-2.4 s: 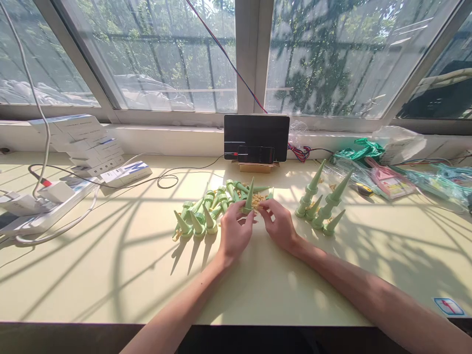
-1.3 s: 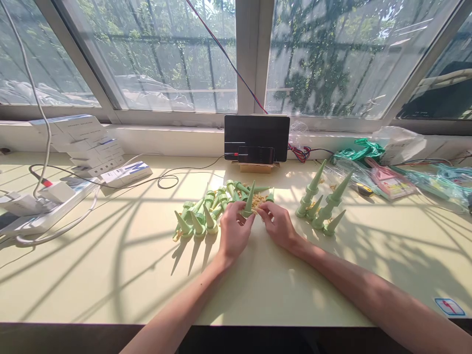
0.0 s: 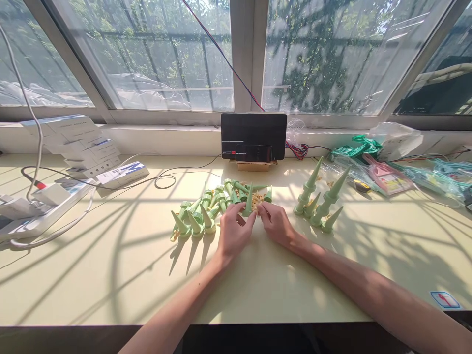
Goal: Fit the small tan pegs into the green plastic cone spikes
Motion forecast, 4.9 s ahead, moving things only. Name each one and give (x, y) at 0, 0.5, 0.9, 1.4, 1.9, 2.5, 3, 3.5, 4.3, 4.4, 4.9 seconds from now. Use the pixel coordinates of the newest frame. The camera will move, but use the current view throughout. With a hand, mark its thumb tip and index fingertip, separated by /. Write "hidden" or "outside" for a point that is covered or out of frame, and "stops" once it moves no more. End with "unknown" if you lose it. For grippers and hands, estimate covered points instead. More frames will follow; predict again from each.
left hand: (255, 212)/(250, 205) (256, 210)/(250, 212) (253, 210)/(249, 203) (251, 205)/(251, 201) (255, 208)/(251, 200) (250, 205)/(250, 203) (250, 203)/(248, 204) (251, 205)/(250, 202) (256, 210)/(255, 204) (256, 211)/(255, 203) (263, 219)/(257, 202)
right hand: (259, 206)/(264, 219) (259, 207)/(262, 219) (257, 208)/(254, 212) (258, 207)/(255, 208) (259, 207)/(257, 210) (255, 208)/(254, 207) (254, 210)/(255, 209) (254, 210)/(257, 212) (261, 203)/(266, 218) stops

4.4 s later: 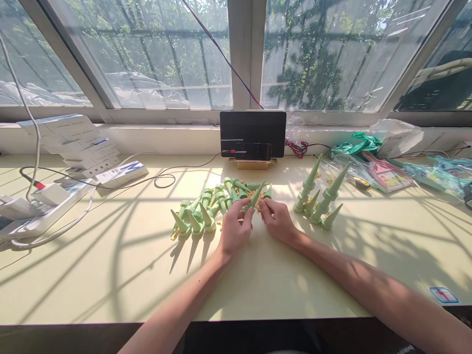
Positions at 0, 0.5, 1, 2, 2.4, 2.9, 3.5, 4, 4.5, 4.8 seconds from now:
left hand: (256, 209)/(255, 201) (262, 217)/(257, 200) (261, 215)/(257, 202) (256, 216)/(256, 201) stops
right hand: (260, 202)/(265, 216) (258, 205)/(266, 218) (257, 205)/(266, 219) (255, 209)/(262, 221) (256, 211)/(265, 222) (255, 210)/(265, 222) (254, 210)/(260, 223) (255, 211)/(264, 222) (253, 207)/(257, 222) (254, 209)/(259, 223)

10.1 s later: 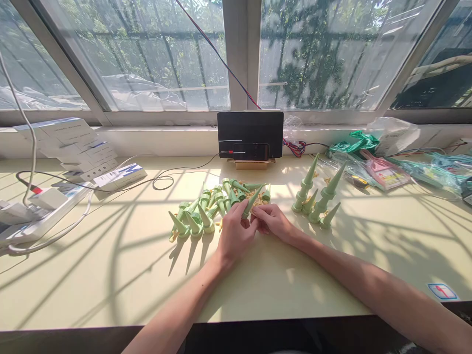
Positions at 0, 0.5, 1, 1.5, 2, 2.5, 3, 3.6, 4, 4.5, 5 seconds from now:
right hand: (251, 208)/(256, 226) (251, 209)/(255, 226) (251, 211)/(259, 228) (251, 210)/(260, 227) (252, 210)/(258, 227) (250, 210)/(260, 226) (251, 210)/(261, 227) (251, 209)/(259, 225) (254, 207)/(259, 220) (252, 209)/(255, 216) (250, 212)/(254, 213)

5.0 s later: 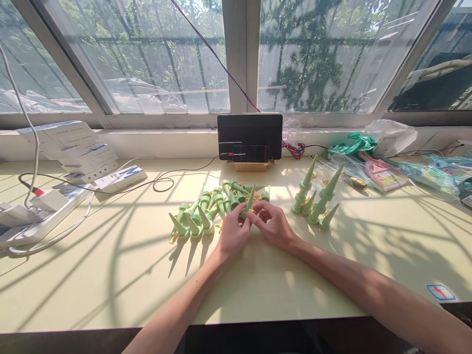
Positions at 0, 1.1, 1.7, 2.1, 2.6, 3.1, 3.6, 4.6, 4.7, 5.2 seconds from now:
left hand: (252, 216)/(256, 205) (250, 219)/(257, 207) (254, 213)/(254, 205) (255, 216)/(255, 207) (254, 217)/(255, 208) (255, 216)/(255, 209) (251, 213)/(250, 207) (254, 215)/(254, 217) stops
right hand: (249, 214)/(254, 215) (249, 215)/(253, 215) (253, 209)/(253, 214) (256, 206)/(259, 217) (256, 206)/(259, 218) (256, 206)/(258, 217) (252, 208)/(254, 217) (254, 210)/(257, 223) stops

